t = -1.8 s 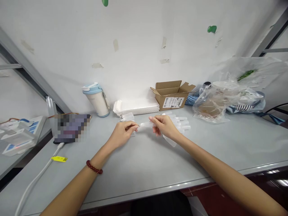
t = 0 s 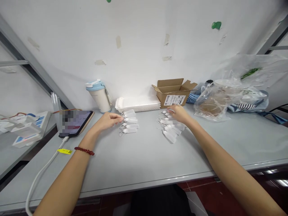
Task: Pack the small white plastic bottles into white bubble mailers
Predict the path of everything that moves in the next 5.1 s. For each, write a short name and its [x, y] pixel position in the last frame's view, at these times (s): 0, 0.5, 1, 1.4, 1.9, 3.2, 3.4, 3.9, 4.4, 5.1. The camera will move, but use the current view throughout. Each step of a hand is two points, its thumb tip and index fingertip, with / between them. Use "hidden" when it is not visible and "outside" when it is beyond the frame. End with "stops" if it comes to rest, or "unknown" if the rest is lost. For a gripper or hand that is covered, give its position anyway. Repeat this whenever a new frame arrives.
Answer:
small white plastic bottle: [169, 112] [169, 112] [169, 112] [170, 106] [154, 114] [149, 118] [149, 120] [149, 121] [147, 121] [133, 121]
left hand: [125, 119]/[123, 122] [129, 118]/[127, 120] [135, 128]/[134, 127] [132, 125]/[127, 115] [137, 122]/[134, 115] [141, 120]/[141, 124] [141, 121]/[141, 125] [144, 123]/[141, 129] [141, 122]/[139, 127] [127, 120]/[124, 125]
right hand: [169, 111]/[166, 110] [168, 112]/[165, 110] [169, 112]/[165, 109] [170, 106]/[167, 105] [156, 114]/[154, 113] [151, 117]/[149, 116] [151, 119]/[149, 118] [151, 120]/[147, 120] [149, 119]/[147, 119] [159, 116]/[159, 118]

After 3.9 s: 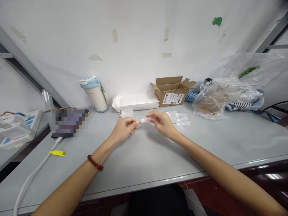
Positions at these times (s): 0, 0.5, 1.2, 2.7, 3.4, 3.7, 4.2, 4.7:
small white plastic bottle: [147, 120] [145, 120] [131, 120] [133, 121] hidden hidden hidden hidden
small white plastic bottle: hidden hidden [163, 122] [162, 120] [148, 121] [150, 120] stops
left hand: [142, 122]/[139, 128] [139, 120]/[137, 126] [125, 119]/[122, 124] [133, 130]/[128, 132] [140, 122]/[142, 121] [141, 124]/[139, 130] [142, 124]/[140, 126] [141, 121]/[140, 125]
right hand: [149, 118]/[146, 118] [148, 118]/[145, 118] [158, 115]/[158, 117] [161, 121]/[161, 120] [148, 119]/[147, 124] [151, 115]/[150, 122] stops

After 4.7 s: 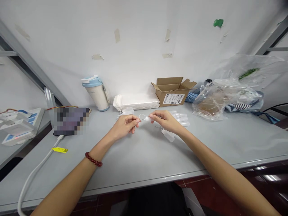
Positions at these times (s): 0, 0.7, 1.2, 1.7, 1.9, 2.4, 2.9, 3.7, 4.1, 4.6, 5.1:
small white plastic bottle: [150, 119] [147, 121] [146, 121] [145, 122] [135, 112] [131, 112] [131, 111] hidden hidden hidden hidden
small white plastic bottle: hidden hidden hidden hidden hidden hidden [165, 130] [152, 125] [150, 124] stops
left hand: [141, 120]/[140, 124] [141, 122]/[140, 125] [142, 123]/[139, 129] [142, 122]/[139, 128] [130, 113]/[126, 117] [126, 112]/[125, 114] [128, 111]/[128, 113] [143, 121]/[143, 126] stops
right hand: [150, 115]/[151, 123] [147, 118]/[147, 123] [147, 119]/[146, 124] [145, 118]/[145, 125] [147, 118]/[147, 118] [160, 128]/[162, 129] [163, 135]/[171, 134] [153, 128]/[155, 130] [150, 128]/[154, 131] stops

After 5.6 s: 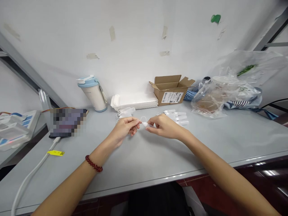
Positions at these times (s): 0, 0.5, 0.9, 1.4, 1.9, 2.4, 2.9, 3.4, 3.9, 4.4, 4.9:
small white plastic bottle: [148, 125] [147, 123] [147, 123] [147, 124] [147, 123] [146, 121] [146, 124] [126, 111] [128, 112] stops
small white plastic bottle: [168, 137] [168, 137] [168, 137] [168, 137] [168, 137] [168, 137] [168, 137] [168, 137] [168, 137] [158, 128] [145, 124]
left hand: [141, 121]/[141, 125] [140, 119]/[142, 123] [139, 119]/[141, 122] [140, 120]/[141, 124] [141, 120]/[142, 124] [142, 121]/[142, 121] [142, 120]/[141, 126] [119, 110]/[118, 113] [120, 115]/[118, 117] [133, 135]/[130, 138] [138, 120]/[139, 119]
right hand: [147, 128]/[151, 130] [146, 128]/[151, 129] [147, 127]/[151, 129] [147, 127]/[151, 130] [146, 126]/[153, 130] [146, 125]/[152, 129] [146, 127]/[150, 130] [157, 119]/[167, 125] [163, 128]/[170, 127] [158, 131]/[166, 133] [145, 127]/[150, 130]

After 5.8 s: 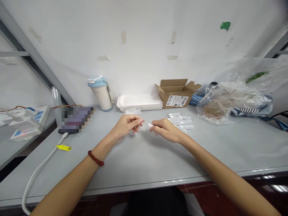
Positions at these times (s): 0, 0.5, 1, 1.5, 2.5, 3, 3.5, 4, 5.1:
small white plastic bottle: [152, 127] [151, 127] [150, 126] [149, 126] [138, 121] [134, 131] stops
small white plastic bottle: hidden hidden hidden [180, 130] [180, 130] [180, 130] [164, 130] [160, 130] [158, 120]
left hand: [144, 120]/[144, 124] [144, 122]/[145, 126] [144, 123]/[144, 126] [145, 124]/[144, 128] [130, 118]/[127, 123] [127, 127]/[123, 132] [133, 123]/[124, 129] [147, 130]/[148, 130] [149, 124]/[147, 127]
right hand: [152, 128]/[154, 135] [151, 128]/[154, 136] [151, 127]/[153, 135] [149, 126]/[152, 134] [147, 127]/[144, 122] [142, 135]/[138, 130] [157, 124]/[156, 122] [160, 132]/[158, 132] [157, 120]/[153, 118]

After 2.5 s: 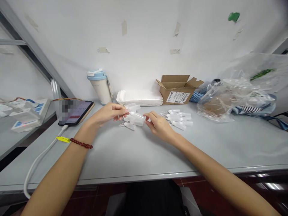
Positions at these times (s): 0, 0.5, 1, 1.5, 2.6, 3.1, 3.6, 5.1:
small white plastic bottle: [138, 116] [133, 126] stops
small white plastic bottle: [179, 125] [179, 125] [163, 125] [159, 125] [158, 115] [156, 119] [157, 118] [153, 118]
left hand: [129, 112]/[126, 117] [127, 122]/[122, 126] [132, 117]/[123, 123] [146, 125]/[147, 125] [148, 119]/[146, 121] [147, 117]/[146, 122] [147, 117]/[146, 122] [146, 115]/[146, 122]
right hand: [146, 122]/[143, 117] [141, 129]/[137, 125] [156, 119]/[155, 118] [159, 127]/[157, 128] [157, 115]/[153, 113] [154, 120]/[151, 111] [154, 119]/[152, 110] [150, 118]/[153, 115]

